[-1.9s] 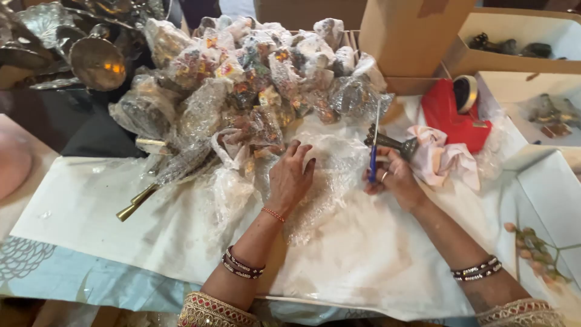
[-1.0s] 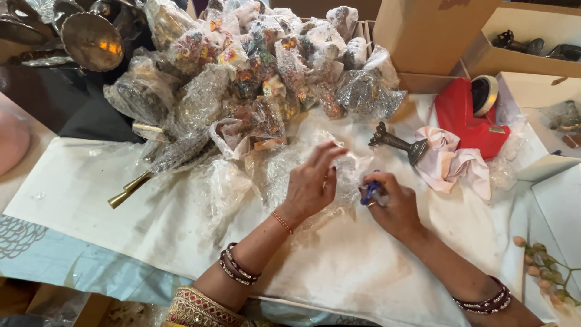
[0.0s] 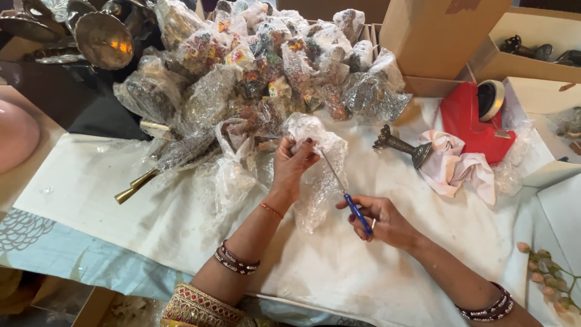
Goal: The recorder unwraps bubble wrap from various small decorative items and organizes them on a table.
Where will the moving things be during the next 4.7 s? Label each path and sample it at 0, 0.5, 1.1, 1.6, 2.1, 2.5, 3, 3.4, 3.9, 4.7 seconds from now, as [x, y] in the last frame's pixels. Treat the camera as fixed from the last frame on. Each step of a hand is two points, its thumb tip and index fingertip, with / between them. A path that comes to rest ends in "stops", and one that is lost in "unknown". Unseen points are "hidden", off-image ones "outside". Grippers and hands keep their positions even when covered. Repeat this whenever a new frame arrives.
blue-handled scissors: [347, 195] [352, 190] [351, 190] [351, 190] [352, 189] [351, 188] [351, 188] [356, 183] [352, 188] [353, 187]
left hand: [309, 141]/[305, 141] [314, 147]/[301, 138] [313, 147]/[303, 140] [314, 145]/[303, 140] [323, 153]/[313, 143] [327, 158]/[323, 146] [322, 157]/[320, 140] [321, 158]/[319, 142] [315, 147]/[315, 147] [325, 153]/[321, 152]
right hand: [354, 220]/[340, 207] [359, 207]/[345, 207] [357, 207]/[344, 207] [358, 208]/[345, 208] [359, 207]/[346, 206] [359, 206]/[346, 204] [358, 207]/[347, 201] [364, 202]/[351, 201] [364, 207]/[348, 204] [359, 206]/[347, 205]

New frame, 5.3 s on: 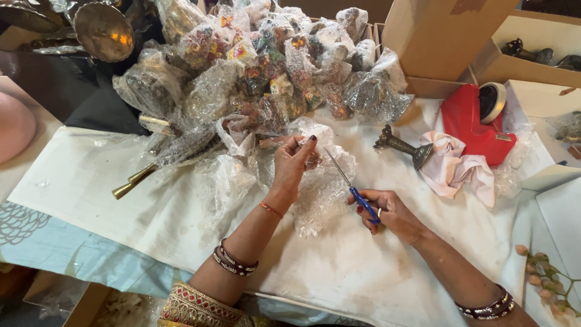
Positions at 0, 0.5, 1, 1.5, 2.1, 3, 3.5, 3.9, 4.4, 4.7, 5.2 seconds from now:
blue-handled scissors: [351, 188] [355, 186] [355, 185] [352, 187] [354, 188] [357, 184] [353, 186] [357, 185] [355, 185] [358, 186] [364, 181]
clear bubble wrap sheet: [319, 176] [318, 176] [318, 176] [319, 175] [318, 171] [313, 165] [312, 165] [316, 165] [315, 164] [315, 164] [319, 170]
left hand: [313, 138]/[312, 146] [314, 143]/[316, 148] [326, 153]/[326, 157] [320, 146]/[321, 154] [310, 142]/[314, 144] [332, 155]/[334, 160] [327, 155]/[327, 160] [331, 158]/[331, 163] [330, 151]/[330, 158] [323, 148]/[326, 149] [332, 160]/[328, 167]
right hand: [362, 208]/[349, 203] [364, 206]/[349, 205] [364, 202]/[351, 203] [360, 208]/[348, 203] [362, 206]/[349, 208] [367, 202]/[352, 203] [362, 206]/[353, 206] [367, 199]/[353, 201] [360, 205]/[363, 211] [365, 203]/[360, 208] [370, 200]/[353, 199]

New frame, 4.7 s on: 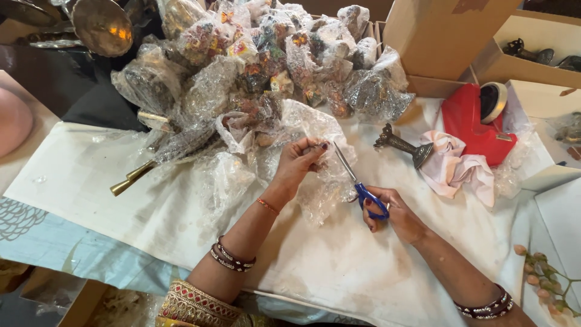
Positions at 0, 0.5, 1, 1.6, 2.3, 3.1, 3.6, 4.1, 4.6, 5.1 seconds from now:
clear bubble wrap sheet: [315, 162] [319, 168] [318, 166] [317, 166] [313, 162] [309, 162] [307, 163] [309, 163] [304, 158] [304, 156]
left hand: [323, 146]/[327, 147] [332, 158]/[328, 165] [317, 141]/[315, 144] [327, 151]/[326, 159] [313, 140]/[311, 152] [328, 150]/[330, 159] [320, 148]/[322, 158] [327, 155]/[329, 160] [324, 155]/[320, 160] [328, 164]/[332, 154]
right hand: [365, 202]/[360, 206] [370, 199]/[353, 197] [367, 200]/[352, 201] [370, 191]/[355, 197] [364, 205]/[353, 215] [378, 194]/[359, 201] [368, 201]/[354, 208] [378, 189]/[359, 199] [376, 192]/[361, 201] [370, 200]/[358, 209]

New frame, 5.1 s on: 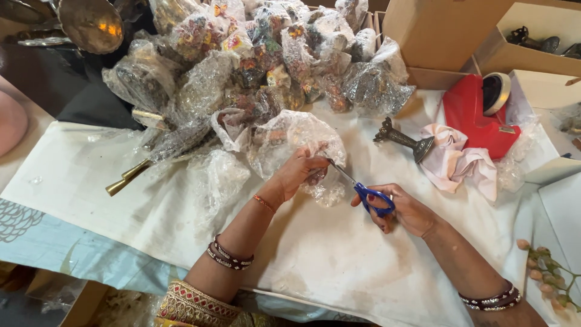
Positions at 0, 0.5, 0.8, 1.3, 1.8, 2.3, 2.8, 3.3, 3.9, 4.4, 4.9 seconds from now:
blue-handled scissors: [358, 185] [362, 179] [358, 187] [357, 187] [360, 187] [361, 183] [361, 184] [362, 180] [360, 179] [360, 181] [367, 173]
clear bubble wrap sheet: [301, 153] [307, 149] [314, 158] [317, 163] [316, 170] [313, 174] [312, 178] [313, 181] [313, 181] [316, 185] [318, 188]
left hand: [326, 161]/[330, 150] [313, 130]/[309, 143] [312, 134]/[313, 137] [318, 140]/[318, 145] [309, 133]/[308, 140] [325, 145]/[324, 155] [324, 146]/[323, 156] [338, 154]/[338, 165] [335, 156]/[333, 164] [326, 144]/[327, 151] [342, 156]/[341, 167]
right hand: [369, 197]/[357, 205] [373, 191]/[361, 198] [368, 206]/[355, 205] [364, 202]/[352, 208] [374, 198]/[361, 205] [372, 195]/[355, 201] [374, 195]/[357, 202] [377, 192]/[357, 200] [371, 192]/[358, 199] [370, 195]/[356, 200] [380, 185]/[361, 193]

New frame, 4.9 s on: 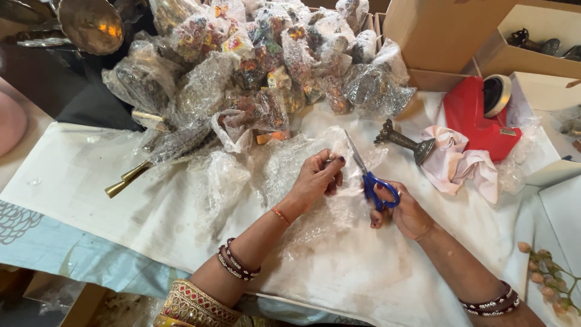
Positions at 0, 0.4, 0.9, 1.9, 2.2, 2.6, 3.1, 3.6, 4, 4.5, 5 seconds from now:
blue-handled scissors: [367, 174] [361, 180] [360, 181] [359, 182] [380, 167] [453, 139] [449, 153] [444, 155] stops
left hand: [342, 157]/[341, 168] [329, 145]/[329, 149] [328, 148]/[329, 149] [339, 166]/[338, 130] [329, 156]/[319, 120] [333, 160]/[322, 121] [329, 154]/[307, 116] [333, 154]/[320, 119] [349, 173]/[357, 169] [354, 174]/[359, 166] [350, 187]/[371, 167]
right hand: [380, 187]/[361, 194] [371, 194]/[360, 198] [366, 200]/[359, 200] [368, 201]/[359, 201] [384, 194]/[372, 172] [450, 159]/[475, 147] [454, 171]/[461, 163] [367, 193]/[373, 173] [371, 191]/[369, 187] [370, 197]/[367, 198] [385, 178]/[379, 179]

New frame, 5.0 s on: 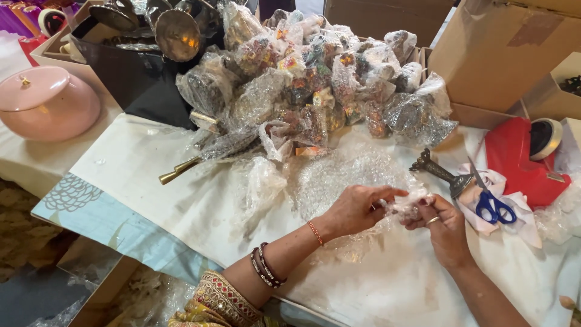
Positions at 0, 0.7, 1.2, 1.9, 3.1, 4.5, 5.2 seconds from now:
clear bubble wrap sheet: [356, 200] [351, 194] [358, 226] [358, 235] [363, 218] [363, 218] [363, 226]
small clear plastic scrap: hidden [369, 178] [390, 194] [386, 191] [128, 165] [110, 183] [110, 183]
left hand: [383, 209]/[407, 192] [374, 184]/[379, 174] [382, 211]/[387, 202] [382, 196]/[389, 189] [145, 177]/[114, 152] [256, 197]/[251, 163] [367, 236]/[376, 206]
right hand: [418, 206]/[412, 206] [390, 219]/[399, 188] [406, 227]/[412, 196] [381, 238]/[394, 209] [386, 230]/[384, 210] [384, 232]/[383, 212] [381, 240]/[385, 210]

